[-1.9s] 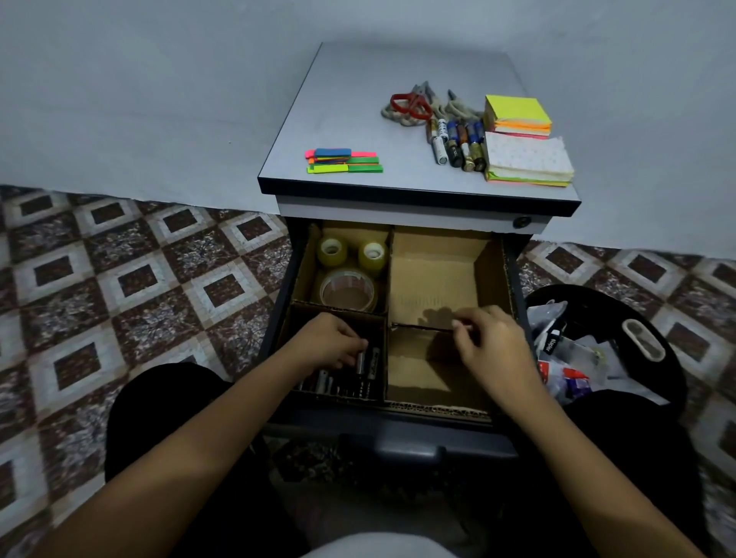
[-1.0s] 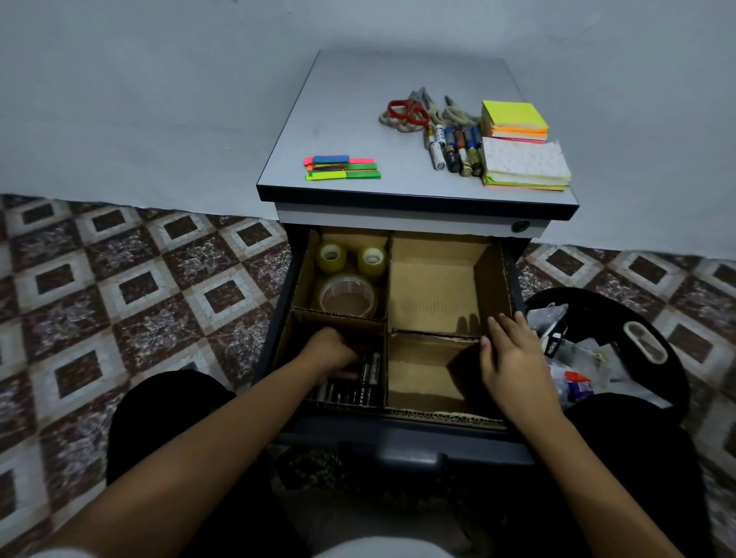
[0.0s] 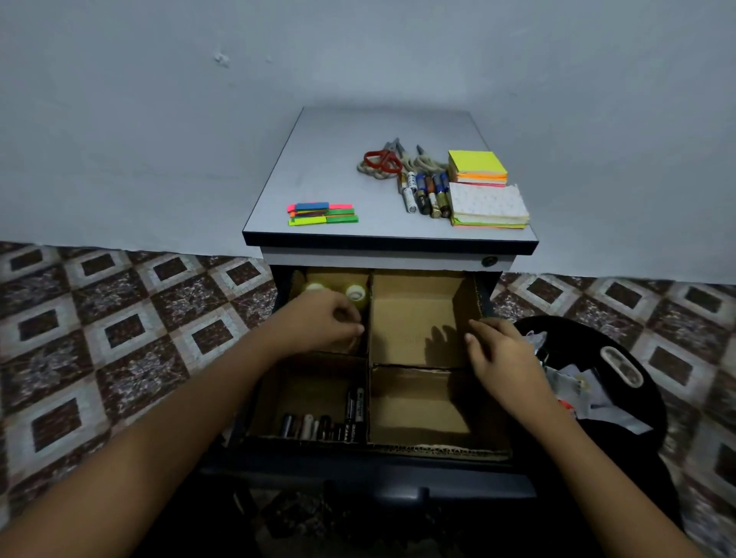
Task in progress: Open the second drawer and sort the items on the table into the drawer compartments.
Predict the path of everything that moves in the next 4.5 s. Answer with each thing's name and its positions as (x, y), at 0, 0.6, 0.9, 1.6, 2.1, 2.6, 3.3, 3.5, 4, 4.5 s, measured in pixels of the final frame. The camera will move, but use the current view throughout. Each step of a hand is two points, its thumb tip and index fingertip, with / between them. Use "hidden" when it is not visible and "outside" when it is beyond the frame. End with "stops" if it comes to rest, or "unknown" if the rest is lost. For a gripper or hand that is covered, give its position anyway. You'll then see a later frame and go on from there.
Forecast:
white-silver battery: (409, 200) (409, 200) (413, 205) (387, 194) (383, 193) (381, 193) (338, 383) (334, 394) (342, 402) (341, 404)
black battery: (423, 202) (423, 202) (423, 202) (425, 210) (421, 217) (410, 194) (371, 359) (368, 377) (376, 386) (361, 379)
left hand: (364, 324)/(361, 319) (407, 204)/(404, 197) (419, 201)/(407, 197) (392, 187)/(384, 189) (388, 191)/(379, 196) (383, 190)/(378, 199) (336, 382)/(335, 391) (336, 392)/(330, 399) (342, 401)/(332, 404) (357, 374)/(360, 384)
right hand: (468, 333)/(470, 316) (463, 196)/(456, 200) (452, 178)/(451, 194) (415, 191)/(431, 192) (421, 201)/(424, 206) (411, 200)/(420, 208) (367, 362)/(366, 355) (364, 380)/(363, 372) (371, 387)/(370, 375) (358, 392)/(370, 382)

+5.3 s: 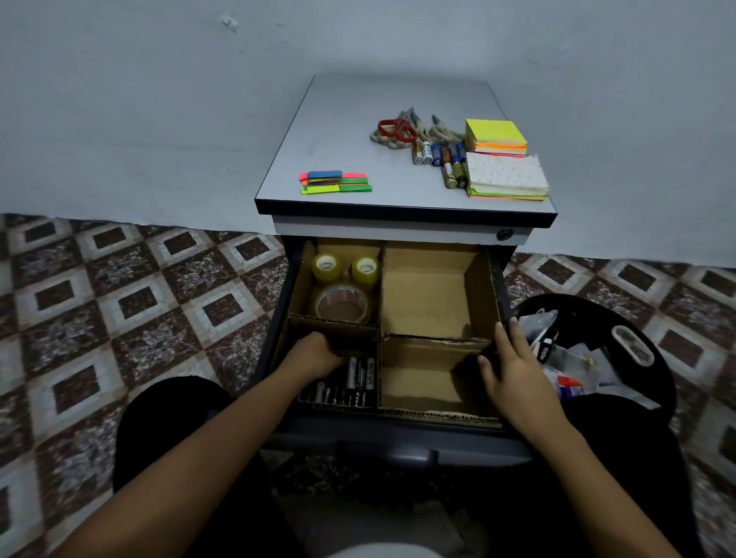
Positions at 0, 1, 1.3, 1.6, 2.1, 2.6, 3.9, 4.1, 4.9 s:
copper and cream battery: (449, 175) (449, 175) (449, 175) (449, 175) (446, 182) (431, 187) (389, 219) (359, 292) (335, 364)
gold and black battery: (460, 175) (460, 175) (460, 175) (460, 175) (460, 176) (458, 177) (442, 199) (416, 268) (400, 355)
left hand: (348, 357)/(343, 358) (402, 245)/(392, 254) (442, 169)/(436, 176) (448, 167)/(436, 168) (446, 174)/(438, 173) (438, 184)/(433, 176) (387, 213)/(387, 220) (358, 291)/(360, 292) (335, 368)/(323, 368)
right hand: (478, 353)/(497, 318) (493, 212)/(490, 201) (479, 158)/(473, 165) (468, 163)/(469, 166) (461, 173)/(462, 163) (467, 167)/(470, 175) (434, 182)/(440, 201) (409, 253)/(417, 271) (393, 339)/(395, 355)

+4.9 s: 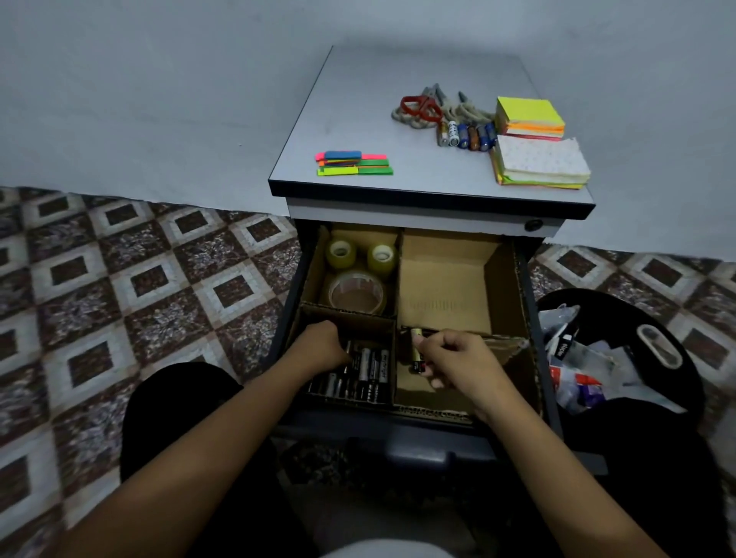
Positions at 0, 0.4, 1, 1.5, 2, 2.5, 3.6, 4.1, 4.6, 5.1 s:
gold and black battery: (416, 350) (407, 349) (356, 341) (337, 351) (337, 351) (336, 358) stops
shiny gold battery: (443, 133) (443, 133) (443, 133) (443, 133) (443, 133) (443, 133) (444, 132) (436, 135) (429, 131) (411, 154)
white battery with lettering: (453, 133) (453, 133) (453, 133) (453, 133) (453, 133) (453, 133) (453, 133) (450, 137) (442, 139) (444, 162)
left hand: (348, 359)/(335, 359) (361, 333)/(356, 345) (356, 322)/(355, 336) (339, 339)/(333, 350) (333, 348)/(334, 357) (407, 249)/(409, 240) (443, 134)/(439, 128) (435, 136)/(429, 134) (427, 133)/(424, 131) (409, 156)/(408, 164)
right hand: (411, 334)/(413, 351) (401, 332)/(401, 347) (432, 332)/(426, 330) (505, 351)/(519, 321) (505, 352)/(519, 320) (501, 251)/(507, 223) (459, 136)/(466, 135) (450, 144)/(455, 131) (442, 152)/(448, 141) (441, 182)/(448, 144)

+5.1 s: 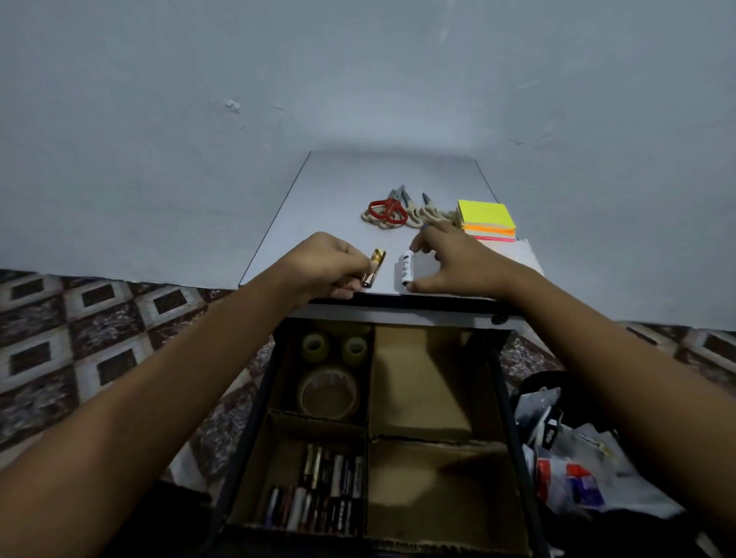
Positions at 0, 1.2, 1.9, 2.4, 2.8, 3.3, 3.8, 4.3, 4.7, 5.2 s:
shiny gold battery: (373, 268) (323, 469) (332, 472) (327, 471) (317, 475) stops
white battery with lettering: (407, 268) (377, 452) (374, 455) (373, 458) (366, 452) (287, 460) stops
left hand: (372, 266)/(371, 273) (320, 464)/(299, 473) (336, 469)/(317, 479) (325, 472)/(308, 468) (317, 434)/(314, 439) (267, 403)/(262, 369) (265, 404)/(263, 372) (266, 404)/(263, 372) (272, 394)/(268, 361) (383, 259)/(388, 245)
right hand: (405, 287)/(410, 250) (371, 481)/(372, 425) (367, 487)/(370, 433) (365, 491)/(369, 437) (359, 486)/(361, 432) (279, 489)/(288, 446) (280, 471)/(290, 442) (284, 471)/(285, 447) (312, 418)/(310, 391) (422, 277)/(425, 260)

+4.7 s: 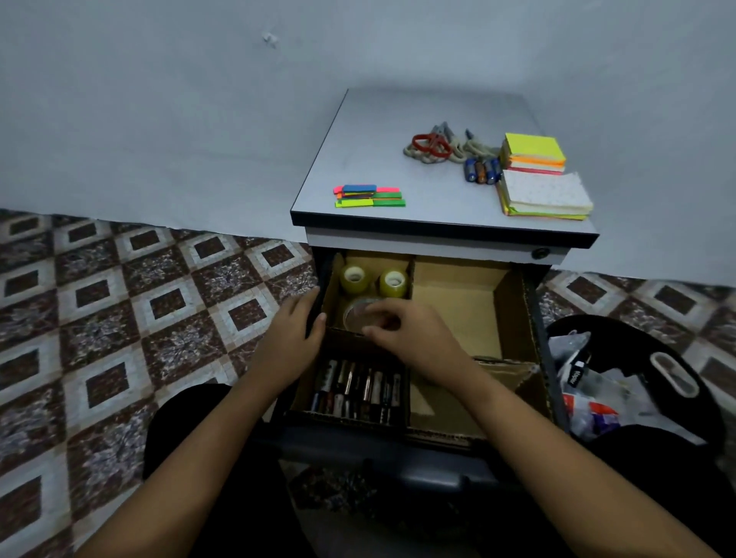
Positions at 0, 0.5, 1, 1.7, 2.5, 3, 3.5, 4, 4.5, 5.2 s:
blue battery: (470, 170) (470, 170) (470, 170) (461, 174) (437, 153) (427, 195) (372, 371) (364, 375) (360, 375) (360, 381)
orange-brown battery: (481, 173) (481, 173) (481, 173) (481, 170) (463, 167) (461, 194) (422, 352) (423, 368) stops
left hand: (323, 310)/(317, 283) (434, 181)/(437, 170) (463, 165)/(459, 166) (467, 167)/(456, 163) (442, 150)/(426, 159) (427, 193)/(429, 199) (373, 367)/(368, 376) (369, 384)/(354, 385) (363, 380)/(352, 380) (369, 350)/(370, 357)
right hand: (363, 326)/(359, 306) (471, 200)/(473, 185) (520, 155)/(513, 160) (498, 157)/(501, 160) (465, 168)/(479, 157) (454, 199)/(465, 211) (419, 354)/(427, 367) (417, 368)/(421, 379) (418, 370)/(419, 380) (420, 366)/(416, 372)

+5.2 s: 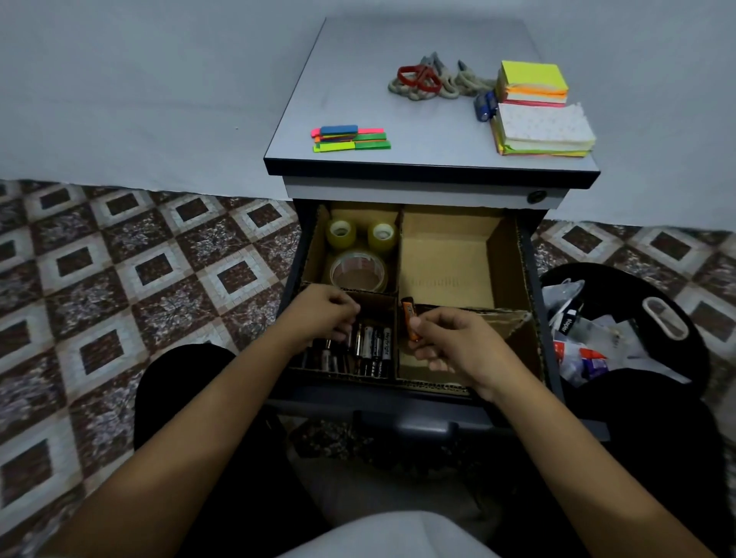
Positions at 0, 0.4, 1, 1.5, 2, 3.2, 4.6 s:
orange-brown battery: (411, 319) (382, 312) (375, 346) (386, 342) (387, 341) (387, 341) hidden
left hand: (356, 305)/(358, 312) (376, 306)/(381, 300) (377, 330)/(373, 337) (374, 328)/(377, 329) (332, 344)/(336, 352) (437, 183)/(444, 186) (484, 113)/(480, 98)
right hand: (408, 318)/(404, 325) (382, 321)/(379, 327) (511, 337)/(525, 305) (503, 331)/(518, 293) (505, 333)/(519, 295) (523, 185)/(524, 166) (480, 92)/(497, 80)

